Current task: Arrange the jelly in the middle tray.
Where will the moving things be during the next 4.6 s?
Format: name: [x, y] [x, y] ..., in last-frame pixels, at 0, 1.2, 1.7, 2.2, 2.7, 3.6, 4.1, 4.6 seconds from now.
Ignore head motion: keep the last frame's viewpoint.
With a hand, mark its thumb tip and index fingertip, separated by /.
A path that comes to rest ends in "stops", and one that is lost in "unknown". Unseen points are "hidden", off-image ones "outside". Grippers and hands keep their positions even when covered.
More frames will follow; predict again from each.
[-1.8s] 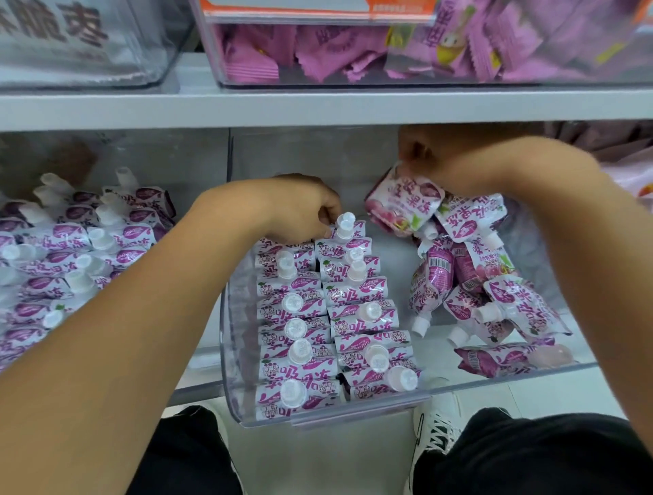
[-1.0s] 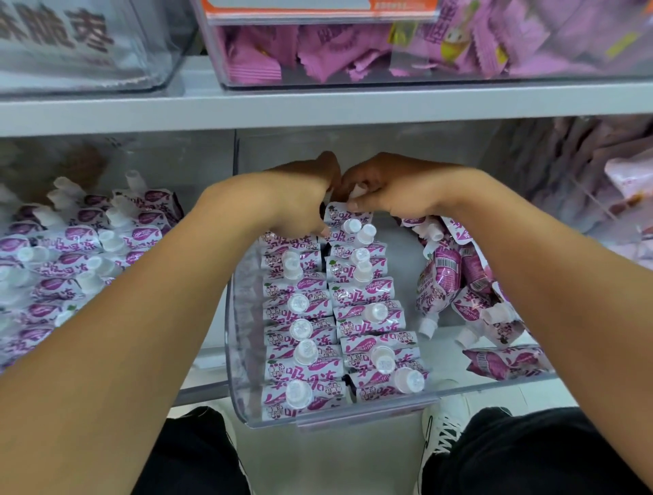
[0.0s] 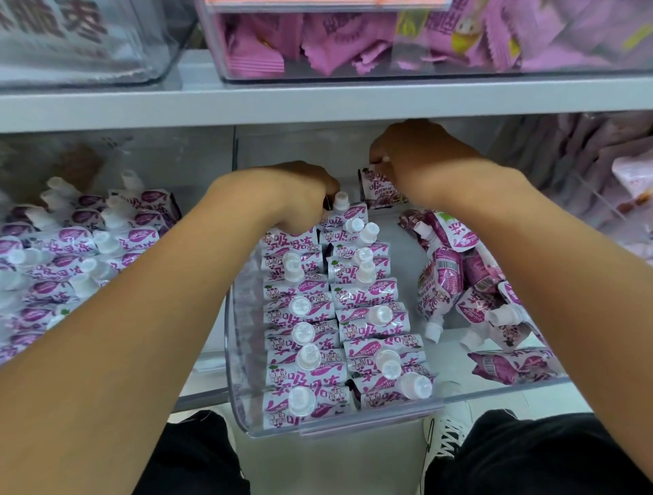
purple and white jelly pouch: [381, 188] [339, 196] stops
left hand: [315, 207]/[326, 209] [320, 207]/[314, 189] [314, 199]/[326, 185] [320, 203]/[321, 195] [360, 241]/[364, 208] [369, 268]/[355, 233] [477, 294]/[451, 279] [457, 340]/[429, 341]
right hand: [392, 163]/[375, 166] [356, 192]/[333, 186] [360, 156]/[354, 198] [378, 155]/[366, 226] [359, 222]/[350, 247] [405, 194]/[355, 274] [482, 292]/[465, 266] [443, 297]/[440, 286]

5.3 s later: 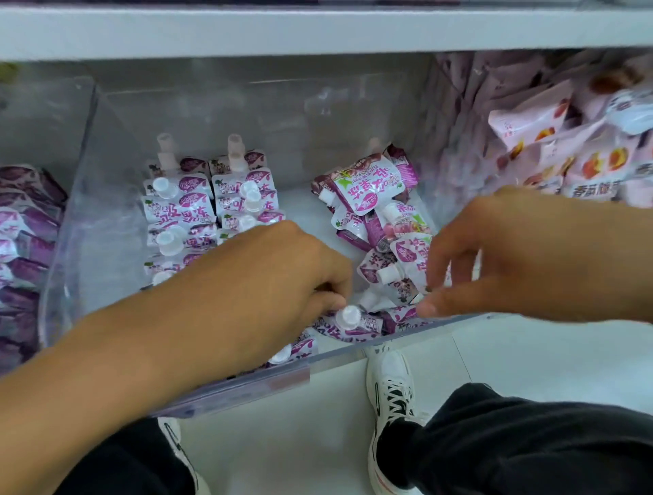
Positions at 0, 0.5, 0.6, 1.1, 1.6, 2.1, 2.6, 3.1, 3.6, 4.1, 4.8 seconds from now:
purple and white jelly pouch: [348, 327] [363, 325] [371, 324] [355, 331] stops
purple and white jelly pouch: [416, 259] [436, 251] [397, 237] [343, 285] [344, 297] [348, 310] [347, 304] stops
purple and white jelly pouch: hidden hidden [427, 289] [427, 289] [428, 298] [397, 212] [333, 270] [341, 269] [334, 276] stops
purple and white jelly pouch: hidden hidden hidden hidden hidden [418, 274] [418, 274] [422, 265] [330, 246] [332, 254] [326, 255]
left hand: [356, 293]/[347, 295] [382, 309]/[372, 304] [395, 319]/[375, 319] [370, 290]/[372, 238] [362, 283]/[353, 269] [366, 303]/[362, 303] [351, 274]/[354, 240] [334, 254]/[314, 266] [322, 269]/[308, 271] [295, 235]/[306, 241] [314, 236]/[302, 252]
right hand: [410, 315]/[429, 292] [416, 181]/[436, 216] [393, 179]/[406, 206] [383, 272]/[354, 264] [392, 308]/[374, 276] [389, 203]/[407, 193] [407, 285]/[354, 247] [427, 266]/[411, 265] [335, 240]/[337, 239] [383, 219]/[359, 189] [397, 269]/[374, 258]

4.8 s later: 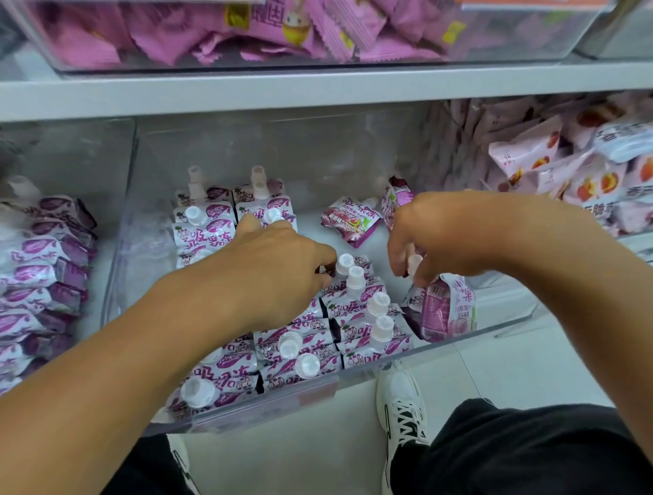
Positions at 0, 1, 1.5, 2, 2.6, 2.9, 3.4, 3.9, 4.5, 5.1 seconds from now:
purple and white jelly pouch: [420, 288] [337, 243] [339, 252] stops
purple and white jelly pouch: hidden [386, 232] [379, 199] [332, 221] [334, 228] [332, 229] [332, 235] stops
purple and white jelly pouch: [351, 219] [351, 219] [351, 219] [351, 219] [356, 216] [352, 215] [323, 207] [332, 216] [322, 214] [323, 215]
purple and white jelly pouch: [397, 201] [397, 201] [397, 201] [397, 201] [397, 201] [397, 201] [397, 201] [400, 222] [334, 164] [324, 201]
left hand: [334, 258]/[322, 273] [329, 243]/[329, 222] [337, 245]/[327, 250] [320, 226]/[321, 203] [310, 222]/[306, 224] [297, 214]/[299, 223] [308, 212]/[299, 199] [320, 218]/[310, 215] [303, 207]/[290, 217] [313, 186]/[302, 198]
right hand: [412, 288]/[388, 278] [379, 230]/[377, 193] [371, 176]/[365, 174] [369, 185]/[346, 176] [370, 230]/[384, 212] [373, 215]/[375, 210] [327, 194]/[320, 189] [375, 183]/[389, 171] [336, 176]/[331, 154] [361, 195]/[355, 208]

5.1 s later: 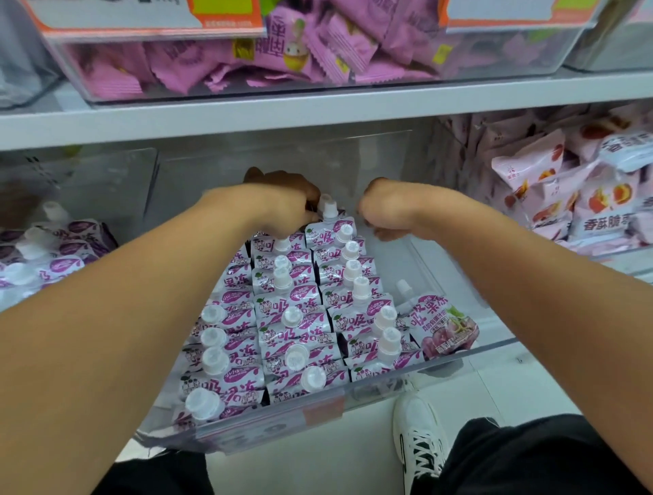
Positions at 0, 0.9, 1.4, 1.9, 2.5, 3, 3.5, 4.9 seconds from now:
purple and white jelly pouch: [361, 309] [361, 309] [361, 309] [361, 309] [361, 309] [361, 309] [361, 309] [387, 307]
purple and white jelly pouch: [351, 288] [351, 288] [351, 288] [351, 288] [351, 288] [351, 288] [351, 288] [376, 288]
purple and white jelly pouch: [439, 324] [347, 185] [327, 201] [320, 207] stops
left hand: [321, 205]/[310, 217] [327, 209]/[323, 211] [303, 212]/[300, 210] [282, 214]/[291, 194] [307, 217]/[302, 211] [331, 236]/[323, 203] [330, 309]/[330, 282] unknown
right hand: [368, 213]/[362, 226] [364, 162]/[350, 161] [338, 195]/[332, 185] [336, 198]/[327, 202] [357, 175]/[356, 227] [384, 208]/[348, 310] [353, 259]/[354, 253] [359, 342]/[321, 282]

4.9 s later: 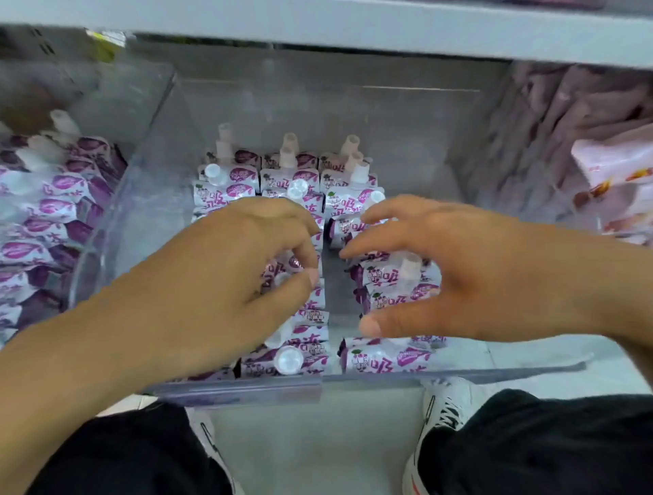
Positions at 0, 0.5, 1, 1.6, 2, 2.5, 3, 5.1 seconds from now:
purple and white jelly pouch: [393, 272] [395, 264] [395, 264] [395, 264] [395, 264] [395, 264] [395, 264] [464, 262]
purple and white jelly pouch: [367, 237] [367, 237] [367, 237] [367, 237] [367, 237] [367, 237] [367, 237] [443, 234]
purple and white jelly pouch: [356, 230] [356, 230] [356, 230] [356, 230] [356, 230] [356, 230] [356, 230] [453, 214]
purple and white jelly pouch: [353, 200] [353, 200] [353, 200] [353, 200] [353, 200] [353, 200] [390, 192] [446, 192]
purple and white jelly pouch: [348, 181] [348, 181] [348, 181] [348, 181] [348, 181] [348, 181] [396, 176] [437, 174]
purple and white jelly pouch: [344, 163] [344, 163] [344, 163] [344, 163] [344, 163] [344, 163] [392, 162] [424, 163]
right hand: [358, 334]/[331, 252] [441, 160]/[425, 208] [425, 186]/[403, 216] [344, 226]/[345, 186] [335, 203]/[327, 150] [426, 173]/[424, 181] [456, 189]/[475, 206] [477, 123]/[457, 139]

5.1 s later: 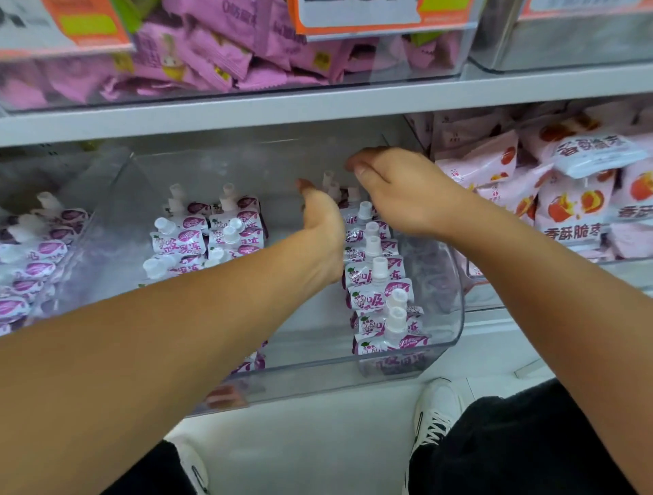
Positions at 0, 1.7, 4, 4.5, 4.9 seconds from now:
purple and white jelly pouch: [349, 201] [353, 208] [362, 204] stops
purple and white jelly pouch: [342, 193] [347, 197] [356, 196] stops
left hand: [324, 178]/[368, 207] [303, 236]/[332, 301] unknown
right hand: [356, 159]/[354, 172] [363, 175]/[367, 191] unknown

